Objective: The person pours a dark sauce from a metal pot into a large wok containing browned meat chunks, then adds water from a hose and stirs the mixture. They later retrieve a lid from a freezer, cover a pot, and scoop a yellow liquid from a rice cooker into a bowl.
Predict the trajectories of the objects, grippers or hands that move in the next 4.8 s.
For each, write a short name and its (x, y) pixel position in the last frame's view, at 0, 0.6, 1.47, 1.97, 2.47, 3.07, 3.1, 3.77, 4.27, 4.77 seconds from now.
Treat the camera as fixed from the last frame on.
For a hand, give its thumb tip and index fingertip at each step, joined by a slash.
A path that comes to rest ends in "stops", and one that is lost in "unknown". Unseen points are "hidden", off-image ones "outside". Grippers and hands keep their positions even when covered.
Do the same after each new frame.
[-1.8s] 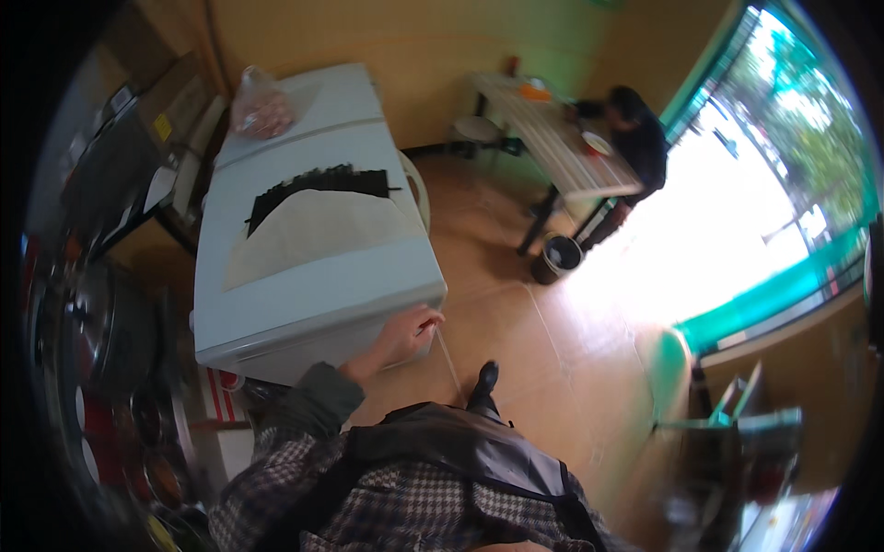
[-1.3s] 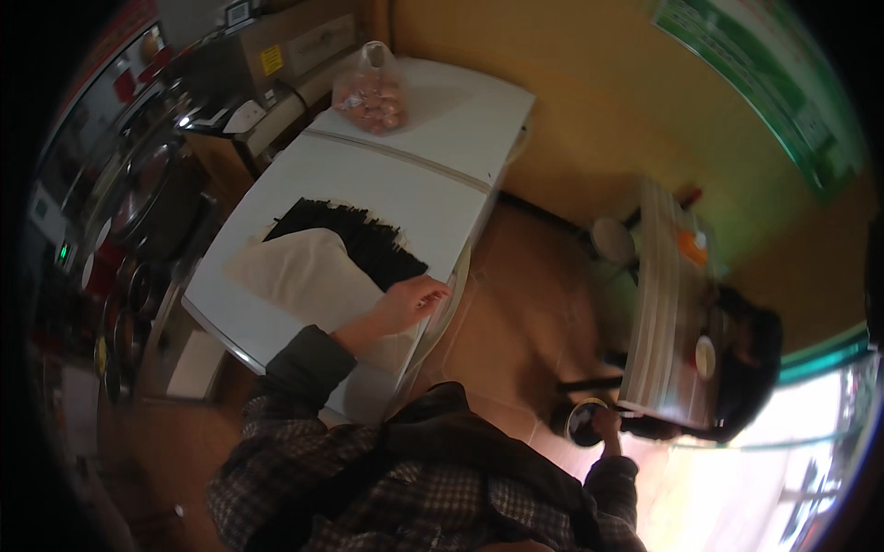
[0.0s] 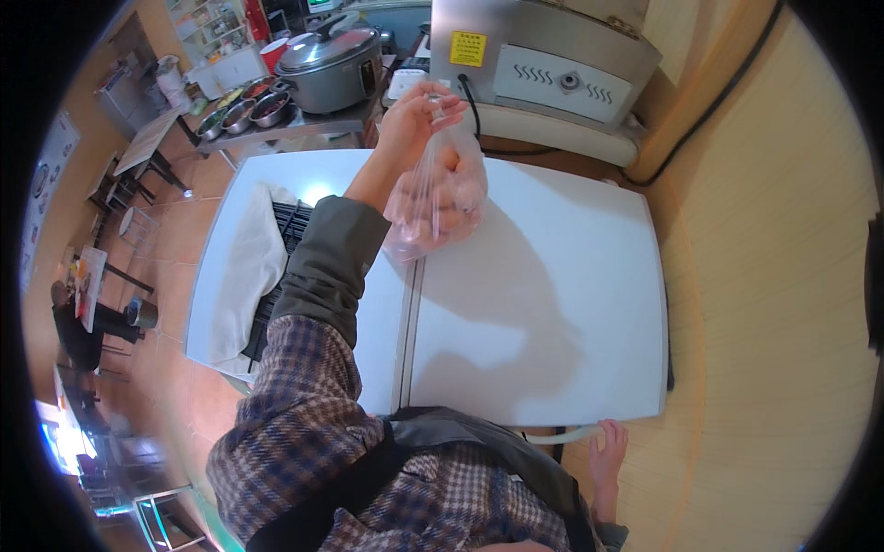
plastic bag of eggs: (437, 196) (358, 159) stops
white chest freezer lid: (539, 297) (540, 291) (582, 180) (598, 163) (615, 144) (531, 314) (525, 315) (455, 265) stops
large steel pot lid: hidden hidden (514, 309) (516, 315) (535, 322) (226, 479) (220, 475) (135, 409) (119, 339) (124, 225)
left hand: (430, 105)/(443, 90) (334, 79)/(345, 70) (337, 117)/(325, 98) (470, 313)/(463, 317) (508, 290)/(507, 296) (188, 516)/(182, 496) (184, 506)/(180, 489) (114, 437)/(116, 432) (103, 348)/(106, 346) (115, 240)/(117, 239)
right hand: (595, 441)/(601, 428) (566, 447)/(569, 434) (743, 198)/(760, 170) unknown

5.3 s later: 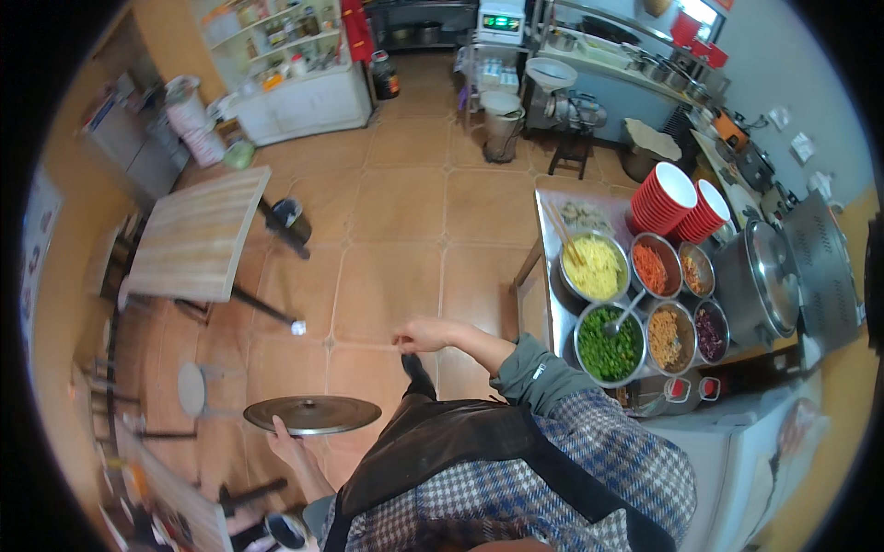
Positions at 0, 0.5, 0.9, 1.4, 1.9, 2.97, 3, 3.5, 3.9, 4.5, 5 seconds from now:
large steel pot lid: (312, 414) (323, 149) (342, 71) (368, 24) outside outside outside outside outside outside outside
left hand: (274, 417)/(271, 411) (296, 176)/(300, 178) (316, 102)/(320, 104) (356, 49)/(359, 52) (389, 17)/(390, 19) outside outside outside outside outside outside
right hand: (401, 353)/(397, 347) (472, 241)/(470, 246) (417, 105)/(418, 106) (454, 120)/(456, 123) (452, 80)/(453, 83) (464, 40)/(465, 41) (464, 38)/(465, 40) outside outside outside (404, 1)/(406, 4)

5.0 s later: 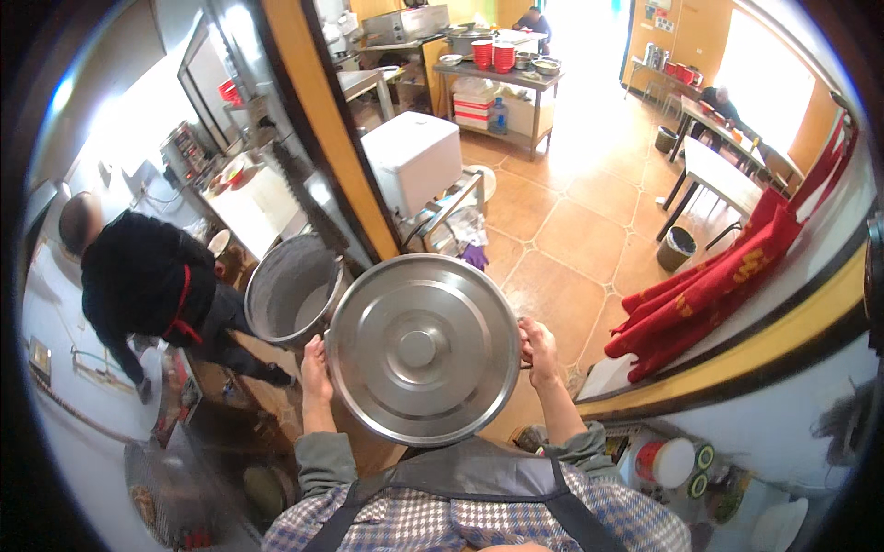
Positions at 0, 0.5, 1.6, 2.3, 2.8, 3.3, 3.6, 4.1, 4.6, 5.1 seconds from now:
large steel pot lid: (421, 349) (542, 189) (520, 83) (453, 81) (410, 116) (398, 157) (392, 169) (380, 173) stops
steel stockpot: (423, 355) (541, 204) (522, 92) (456, 88) (414, 122) (403, 162) (397, 174) (385, 179) stops
left hand: (312, 337)/(329, 334) (466, 177)/(471, 181) (479, 88)/(481, 94) (425, 98)/(423, 105) (384, 135)/(390, 146) (374, 179)/(381, 187) (372, 196)/(376, 209) (371, 183)/(368, 194) (415, 132)/(417, 137) (483, 140)/(486, 146)
right hand: (528, 319)/(519, 328) (629, 205)/(618, 215) (567, 80)/(564, 86) (475, 70)/(477, 74) (428, 104)/(431, 107) (411, 143)/(416, 150) (400, 152)/(405, 160) (410, 154)/(412, 160) (416, 131)/(415, 135) (425, 132)/(425, 132)

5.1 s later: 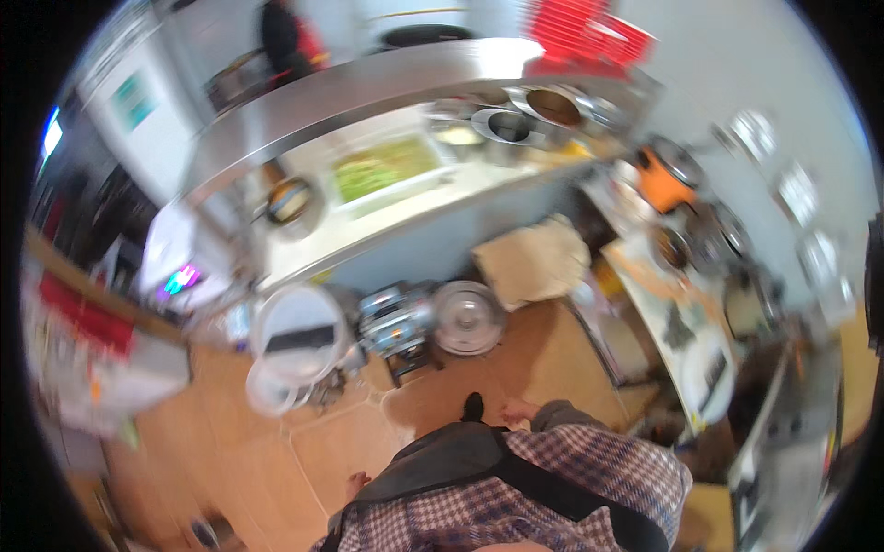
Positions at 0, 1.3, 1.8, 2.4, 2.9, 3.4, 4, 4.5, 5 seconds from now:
left hand: (372, 475)/(367, 473) (170, 429)/(168, 424) (150, 368)/(152, 366) (178, 383)/(184, 382) (255, 418)/(262, 415) (369, 429)/(370, 429) (575, 366)/(566, 367) (604, 297)/(601, 299) (652, 249)/(651, 251)
right hand: (499, 415)/(503, 418) (158, 436)/(163, 433) (155, 368)/(157, 366) (243, 420)/(250, 423) (311, 516)/(312, 523) (400, 495)/(405, 490) (558, 482)/(556, 482) (718, 273)/(723, 270) (731, 222)/(739, 226)

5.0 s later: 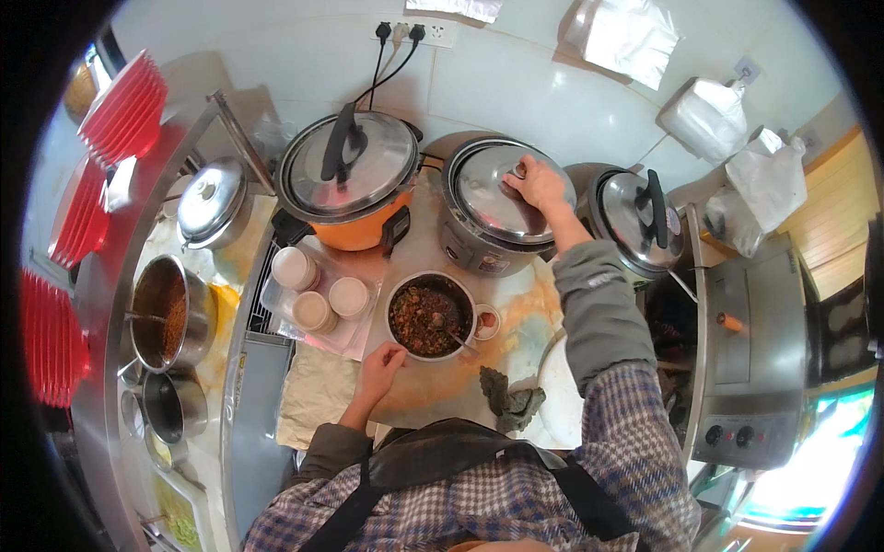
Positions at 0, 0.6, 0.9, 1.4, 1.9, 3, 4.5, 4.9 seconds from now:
steel rice cooker lid with round knob: (508, 190) (554, 363) (533, 362) stops
gray rice cooker: (495, 218) (495, 218) (501, 207) (510, 186) (530, 156) (511, 188) (518, 225) (516, 224)
steel ladle: hidden (514, 207) (514, 207) (531, 185) (530, 187) (546, 220) (567, 236) (566, 235)
black power cord with plug: hidden hidden hidden hidden hidden hidden (445, 164) (430, 128)
left hand: (402, 354)/(403, 352) (439, 214)/(427, 201) (453, 195)/(444, 178) (458, 193)/(440, 163) (470, 187)/(453, 145) (465, 196)/(456, 164) (430, 157)/(430, 157) (446, 155)/(432, 148)
right hand: (506, 174)/(525, 161) (548, 373)/(566, 359) (544, 330)/(569, 302) (583, 212)/(574, 201) (609, 213)/(597, 201) (553, 254)/(556, 244) (591, 247)/(584, 247) (587, 245)/(581, 244)

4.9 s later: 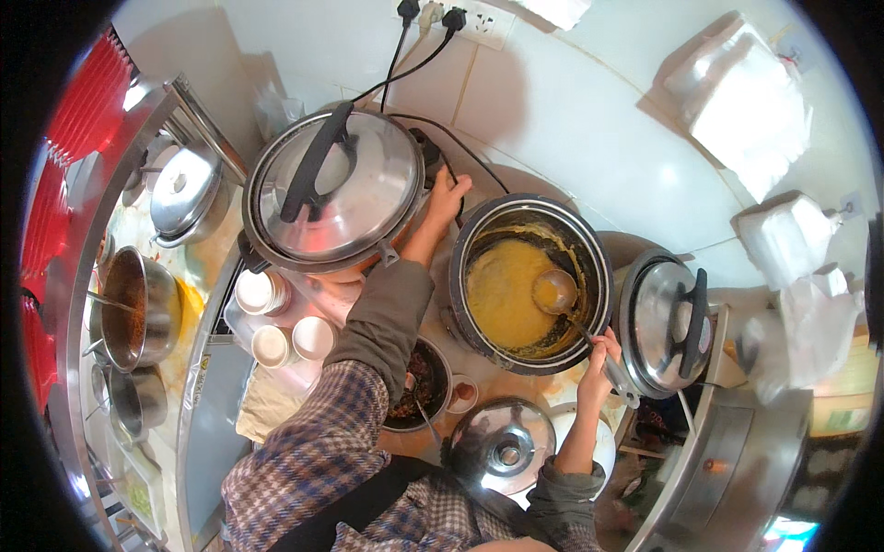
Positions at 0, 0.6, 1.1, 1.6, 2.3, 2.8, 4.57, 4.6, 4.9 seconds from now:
black power cord with plug: (456, 142) (437, 164) (440, 163) (442, 163) (518, 145) (614, 100) (458, 33) (457, 34) (475, 49)
left hand: (467, 181)/(453, 166) (515, 193)/(519, 184) (490, 202)/(490, 199) (476, 200)/(478, 198) (514, 146)/(510, 138) (591, 65)/(584, 55) (464, 65)/(447, 45) (464, 67)/(447, 48) (492, 69)/(482, 42)
right hand: (601, 345)/(594, 341) (592, 344)/(584, 341) (584, 354)/(581, 347) (587, 351)/(585, 344) (587, 342)/(579, 340) (583, 333)/(580, 329) (581, 339)/(578, 334) (581, 339)/(578, 334) (572, 357)/(591, 341)

